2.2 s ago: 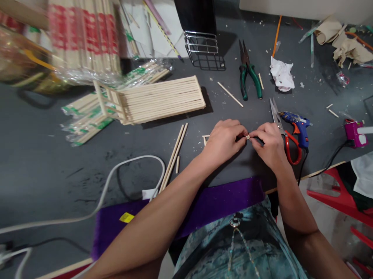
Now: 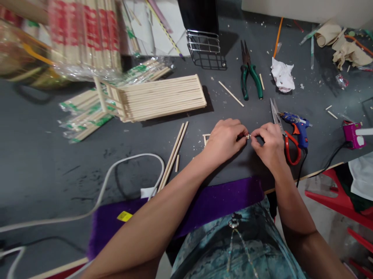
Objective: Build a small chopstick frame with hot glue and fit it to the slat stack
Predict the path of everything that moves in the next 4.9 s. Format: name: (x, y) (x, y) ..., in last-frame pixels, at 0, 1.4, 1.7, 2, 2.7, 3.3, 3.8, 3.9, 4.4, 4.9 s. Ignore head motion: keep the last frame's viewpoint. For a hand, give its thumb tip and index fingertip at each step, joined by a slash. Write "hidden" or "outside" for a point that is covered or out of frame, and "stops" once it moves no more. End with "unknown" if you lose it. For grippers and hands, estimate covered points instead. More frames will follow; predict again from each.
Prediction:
left hand: (244, 137)/(246, 139) (244, 137)/(246, 139) (245, 137)/(246, 139) (244, 137)/(246, 139) (240, 137)/(246, 138) (238, 114)/(236, 122) (229, 154)/(231, 156) (233, 155)/(234, 157) (253, 141)/(252, 141) (245, 134)/(249, 135)
right hand: (254, 136)/(251, 138) (253, 136)/(249, 138) (254, 135)/(251, 139) (255, 135)/(253, 139) (257, 137)/(253, 138) (260, 136)/(258, 137) (257, 140)/(259, 139) (257, 141)/(259, 139) (259, 139)/(257, 139) (264, 135)/(257, 128)

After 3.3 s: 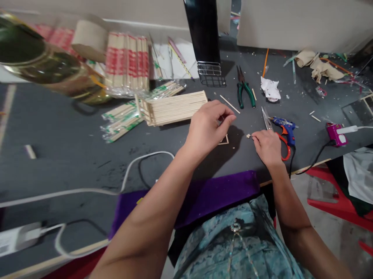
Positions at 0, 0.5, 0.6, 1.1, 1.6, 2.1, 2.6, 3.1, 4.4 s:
small glued wooden piece: (248, 136) (248, 136) (248, 136) (248, 136) (248, 136) (248, 136) (237, 127) stops
left hand: (232, 116)/(232, 123) (227, 152)/(229, 154) (231, 153)/(232, 155) (248, 141)/(248, 142) (241, 135)/(244, 136) (244, 141)/(246, 140) (237, 130)/(237, 136) (234, 134)/(234, 136) (237, 136)/(238, 141)
right hand: (254, 137)/(252, 138) (252, 141)/(253, 140) (252, 142)/(254, 140) (253, 140)/(252, 140) (257, 136)/(251, 131) (260, 135)/(257, 136) (270, 127)/(267, 130) (246, 127)/(242, 126) (246, 127)/(245, 130)

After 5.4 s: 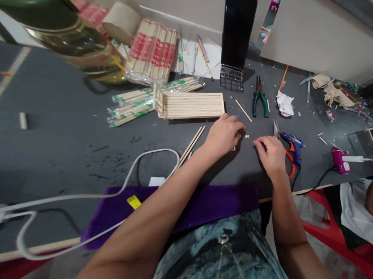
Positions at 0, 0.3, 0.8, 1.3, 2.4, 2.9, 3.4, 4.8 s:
left hand: (237, 135)/(242, 134) (242, 134)/(246, 135) (246, 136)/(248, 136) (247, 136)/(249, 139) (244, 140)/(245, 141) stops

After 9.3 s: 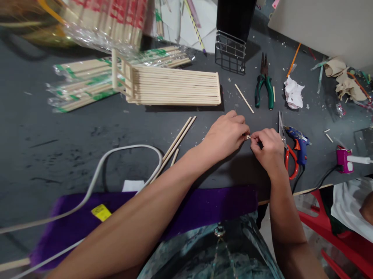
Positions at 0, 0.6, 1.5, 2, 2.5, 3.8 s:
blue hot glue gun: (299, 139) (299, 139) (299, 139) (299, 139) (301, 143) (277, 153)
right hand: (254, 138)/(251, 142) (253, 137)/(251, 142) (253, 138)/(251, 143) (273, 137)/(267, 139) (304, 152)/(303, 150) (268, 162)/(275, 157)

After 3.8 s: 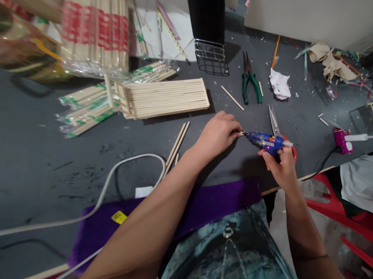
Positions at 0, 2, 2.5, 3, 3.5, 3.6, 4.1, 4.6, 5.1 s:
blue hot glue gun: (269, 143) hidden hidden (270, 142) (280, 133) (276, 134) (293, 134) (288, 128) (288, 128)

